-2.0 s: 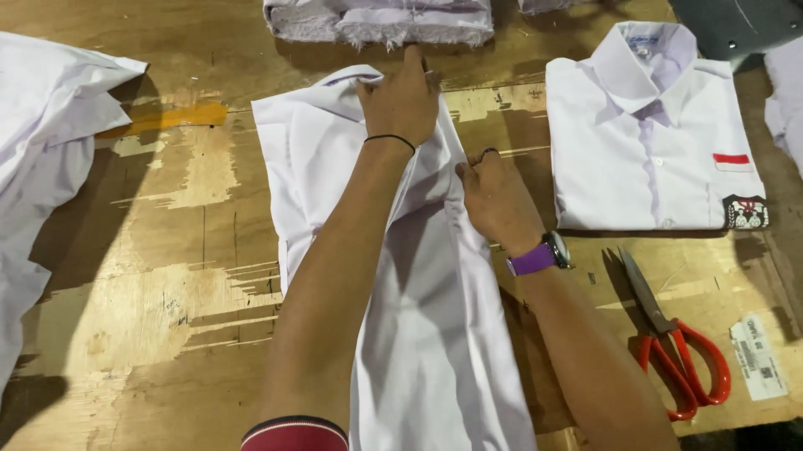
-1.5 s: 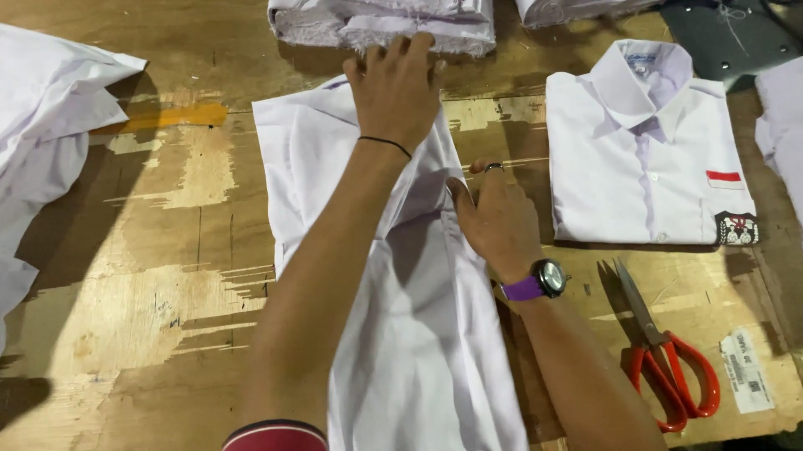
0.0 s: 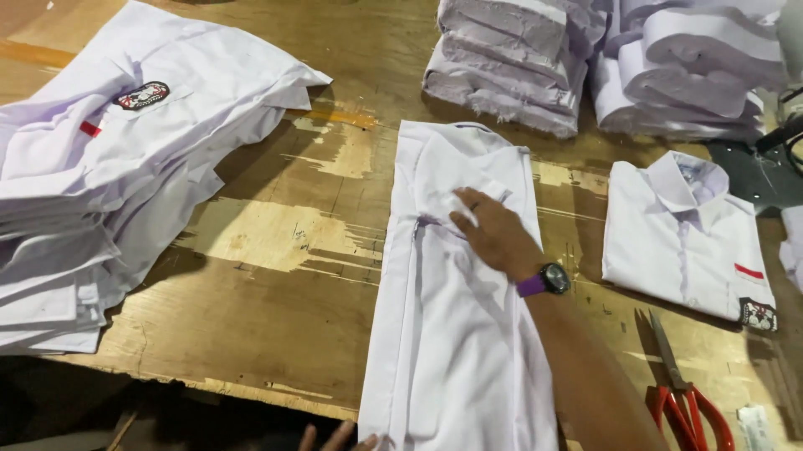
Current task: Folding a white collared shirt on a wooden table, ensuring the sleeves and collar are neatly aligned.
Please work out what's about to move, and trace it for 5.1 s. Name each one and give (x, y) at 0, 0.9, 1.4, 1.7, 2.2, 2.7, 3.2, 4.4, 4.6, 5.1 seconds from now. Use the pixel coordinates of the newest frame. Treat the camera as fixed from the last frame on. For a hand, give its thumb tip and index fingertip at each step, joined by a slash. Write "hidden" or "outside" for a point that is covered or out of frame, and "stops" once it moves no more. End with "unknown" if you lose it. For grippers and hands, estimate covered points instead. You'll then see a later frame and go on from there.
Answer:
white collared shirt: (458, 294) (464, 259) (464, 257) (463, 256) (469, 257) (469, 256) (465, 257) (469, 305) (468, 307) (468, 298)
right hand: (455, 213)/(456, 188) (525, 151)/(524, 145) (529, 146)/(514, 148) (521, 148)/(526, 153) (540, 137)/(541, 133) (542, 138)/(543, 139) (535, 150)/(542, 149) outside outside outside/(543, 443)

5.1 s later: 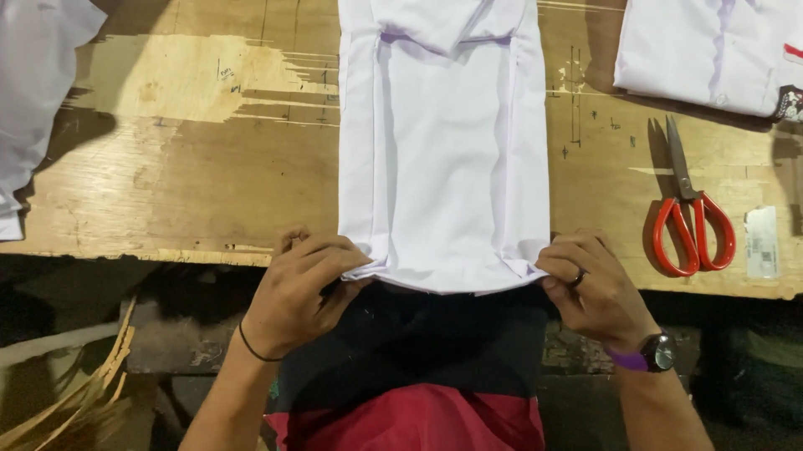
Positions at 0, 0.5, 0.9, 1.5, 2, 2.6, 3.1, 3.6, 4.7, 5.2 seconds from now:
white collared shirt: (444, 119) (443, 118) (441, 112) (442, 103) (440, 102) (442, 99) (446, 84) (436, 171) (440, 57) (437, 49)
left hand: (365, 271)/(370, 258) (352, 234)/(357, 215) (355, 222)/(352, 210) (354, 192)/(354, 180) (352, 188)/(342, 167) (392, 285)/(400, 218) (367, 283)/(386, 211) (343, 328)/(362, 318) outside outside
right hand: (543, 274)/(534, 267) (531, 224)/(534, 217) (501, 236)/(511, 231) (452, 213)/(469, 194) (436, 191)/(454, 161) (464, 291)/(471, 222) (466, 296)/(484, 217) (538, 338)/(529, 325) outside outside

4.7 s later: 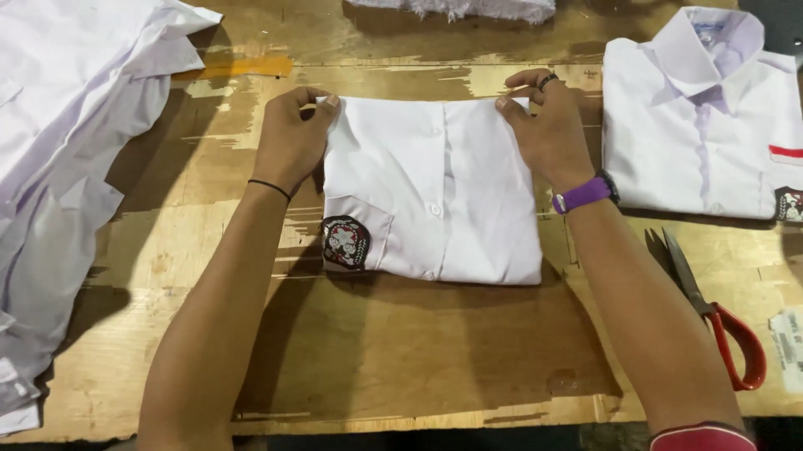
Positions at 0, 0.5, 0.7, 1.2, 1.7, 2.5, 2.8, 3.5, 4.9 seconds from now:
white collared shirt: (430, 190) (425, 192) (425, 192) (431, 209) (424, 227) (422, 211) (425, 213) (413, 232) (403, 241)
left hand: (333, 97)/(337, 112) (307, 125)/(303, 122) (313, 241)/(317, 227) (333, 278)/(340, 287) (349, 313)/(309, 269) (345, 158)/(322, 127) (328, 157)/(316, 156) (318, 164)/(305, 159) (350, 339)/(337, 287)
right hand: (501, 101)/(507, 90) (526, 117)/(539, 103) (552, 228)/(554, 217) (537, 274)/(544, 257) (528, 285)/(552, 249) (460, 127)/(452, 98) (476, 125)/(482, 122) (487, 160)/(511, 177) (432, 348)/(439, 283)

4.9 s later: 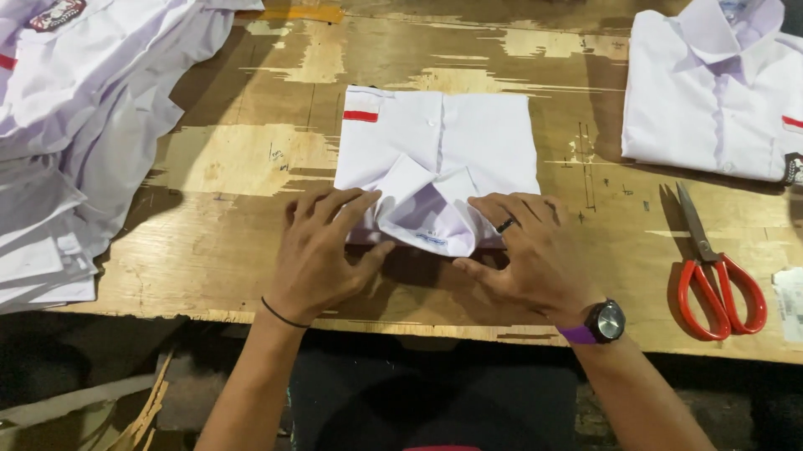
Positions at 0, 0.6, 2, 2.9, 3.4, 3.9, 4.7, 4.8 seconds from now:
left hand: (381, 251)/(376, 197) (400, 257)/(408, 253) (380, 212)/(379, 163) (386, 112)/(374, 80) (408, 198)/(392, 148) (421, 272)/(400, 208) (350, 231)/(332, 213) (347, 235)/(329, 213)
right hand: (458, 261)/(469, 200) (472, 249)/(464, 240) (476, 228)/(483, 181) (378, 217)/(378, 182) (428, 196)/(414, 162) (422, 222)/(396, 195) (458, 143)/(448, 139) (404, 152)/(392, 147)

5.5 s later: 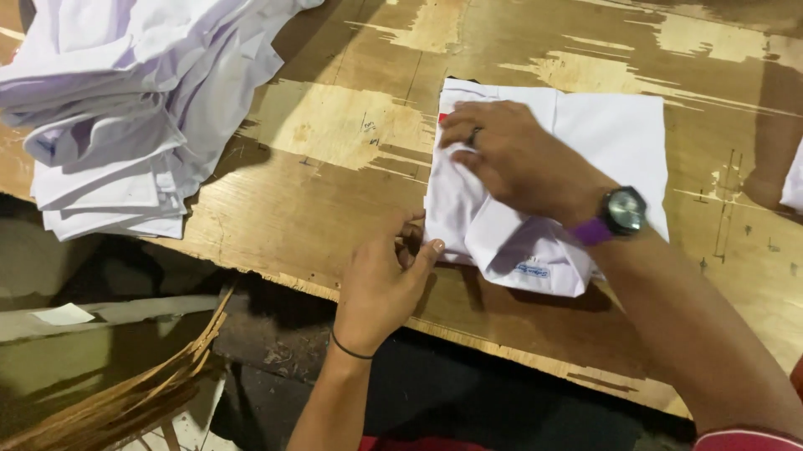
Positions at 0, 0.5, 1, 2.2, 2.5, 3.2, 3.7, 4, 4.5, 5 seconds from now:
white collared shirt: (548, 185) (532, 194) (531, 202) (575, 279) (566, 276) (565, 269) (567, 267) (563, 266) (561, 268) (568, 260)
left hand: (434, 243)/(425, 219) (430, 261)/(411, 277) (544, 118)/(534, 89) (488, 385)/(489, 325) (450, 309)/(436, 289) (486, 170)/(479, 171) (495, 165)/(483, 172) (496, 160)/(485, 169) (489, 170)/(480, 167) (496, 154)/(480, 134)
right hand: (458, 159)/(455, 147) (650, 172)/(658, 170) (691, 162)/(685, 159) outside (668, 322)/(678, 311) (697, 213)/(704, 218) (703, 215)/(691, 216) (710, 217)/(685, 204) (697, 220)/(687, 218) (704, 202)/(718, 191)

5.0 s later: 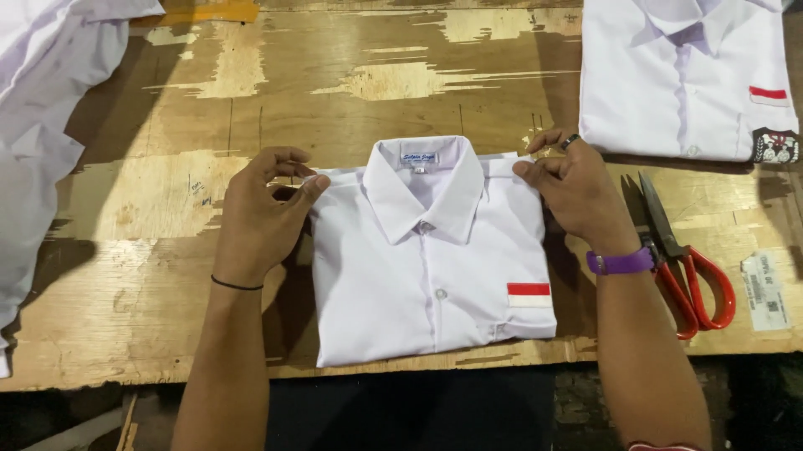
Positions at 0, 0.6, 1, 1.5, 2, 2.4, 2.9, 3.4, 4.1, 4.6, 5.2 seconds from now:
white collared shirt: (430, 254) (430, 249) (432, 246) (438, 245) (435, 249) (436, 247) (436, 236) (406, 239) (406, 239) (406, 239) (421, 233)
left hand: (323, 180)/(305, 163) (335, 199)/(304, 178) (337, 217)/(309, 177) (470, 177)/(444, 174) (436, 174)/(422, 152) (339, 190)/(333, 179) (331, 177)/(325, 174) (330, 194)/(303, 150) (381, 323)/(338, 258) (324, 220)/(303, 174) (327, 201)/(307, 172)
right hand: (524, 166)/(535, 152) (519, 178)/(536, 154) (517, 183)/(534, 151) (500, 164)/(516, 147) (509, 155)/(515, 144) (495, 157)/(509, 146) (486, 134)/(500, 125) (540, 165)/(538, 140) (476, 211)/(473, 164) (357, 302)/(343, 237) (491, 136)/(489, 107)

